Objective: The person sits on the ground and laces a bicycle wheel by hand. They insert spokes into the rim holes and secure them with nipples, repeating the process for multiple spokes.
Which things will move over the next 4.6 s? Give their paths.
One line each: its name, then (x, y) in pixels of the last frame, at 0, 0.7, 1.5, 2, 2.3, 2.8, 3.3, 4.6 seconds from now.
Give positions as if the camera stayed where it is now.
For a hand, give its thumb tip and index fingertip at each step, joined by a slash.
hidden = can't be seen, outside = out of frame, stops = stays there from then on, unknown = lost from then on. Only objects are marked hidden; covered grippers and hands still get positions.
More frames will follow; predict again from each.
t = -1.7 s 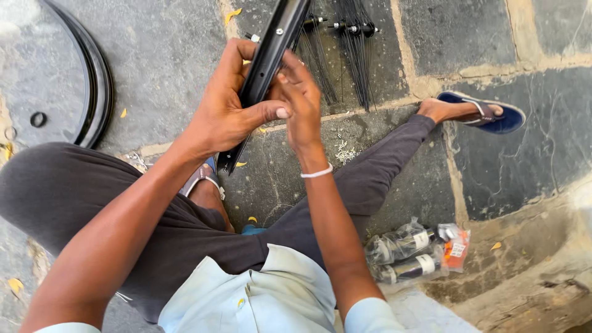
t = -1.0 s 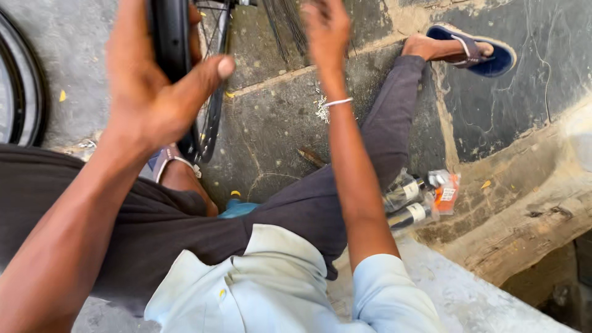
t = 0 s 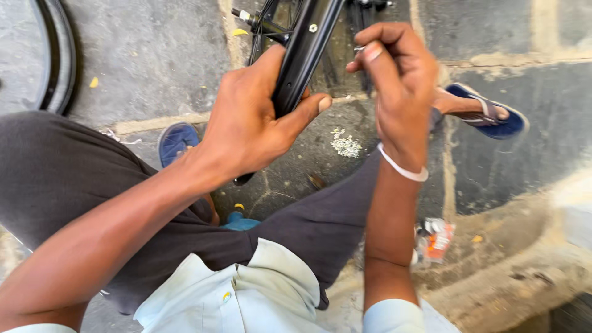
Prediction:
black spoked bicycle wheel: (291, 51) (244, 70) (260, 48) (255, 27) (258, 33) (269, 25) (253, 69) (268, 66)
small silver spoke nipple: (359, 49) (275, 91) (256, 64) (260, 51) (263, 44) (266, 35) hidden hidden
left hand: (322, 101)/(287, 86) (310, 98)/(287, 77) (283, 54)/(268, 10) (257, 36)/outside (258, 36)/outside (287, 89)/(247, 38) (297, 80)/(270, 57) (294, 113)/(272, 71)
right hand: (365, 57)/(364, 49) (294, 89)/(280, 58) (308, 46)/(299, 37) (271, 62)/(259, 18) (272, 52)/(252, 28) (277, 51)/(274, 41) (350, 80)/(351, 76) (336, 134)/(339, 132)

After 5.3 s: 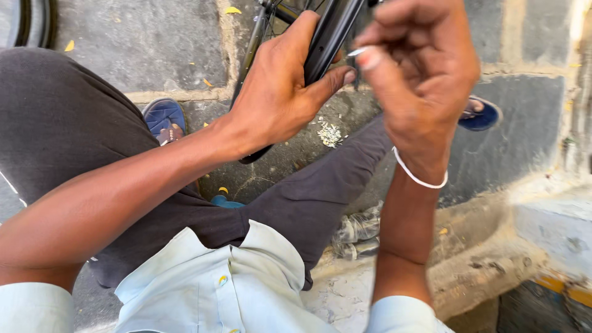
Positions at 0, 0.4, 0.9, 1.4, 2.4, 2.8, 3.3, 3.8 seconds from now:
black spoked bicycle wheel: (303, 42) (239, 41) (229, 31) (313, 16) (330, 32) (330, 31) (338, 33) (541, 85)
small silver spoke nipple: (356, 52) (317, 45) (315, 46) hidden hidden hidden hidden hidden
left hand: (349, 71)/(322, 45) (342, 68)/(321, 38) (345, 70)/(322, 42) (326, 18)/outside (293, 3)/outside outside outside outside
right hand: (373, 52)/(386, 30) (335, 43)/(340, 3) (331, 45)/(335, 1) (327, 30)/(309, 12) (289, 11)/outside (296, 3)/outside (320, 16)/outside outside

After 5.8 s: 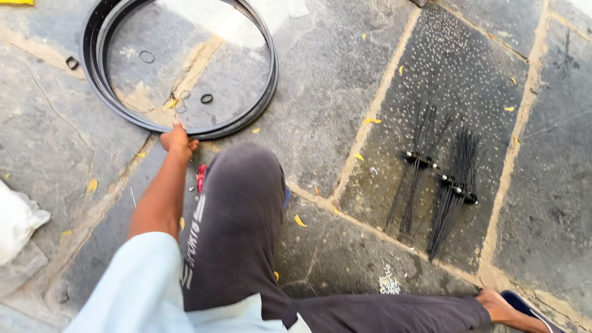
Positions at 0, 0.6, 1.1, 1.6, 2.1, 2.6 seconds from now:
bare black bicycle rim: (180, 57) (215, 27) (379, 102) (400, 87) (407, 64) (397, 77)
left hand: (178, 119)/(181, 129) (183, 31)/(179, 41) (468, 41)/(436, 55) (448, 81)/(441, 54) (442, 67)/(430, 32) (462, 46)/(443, 51)

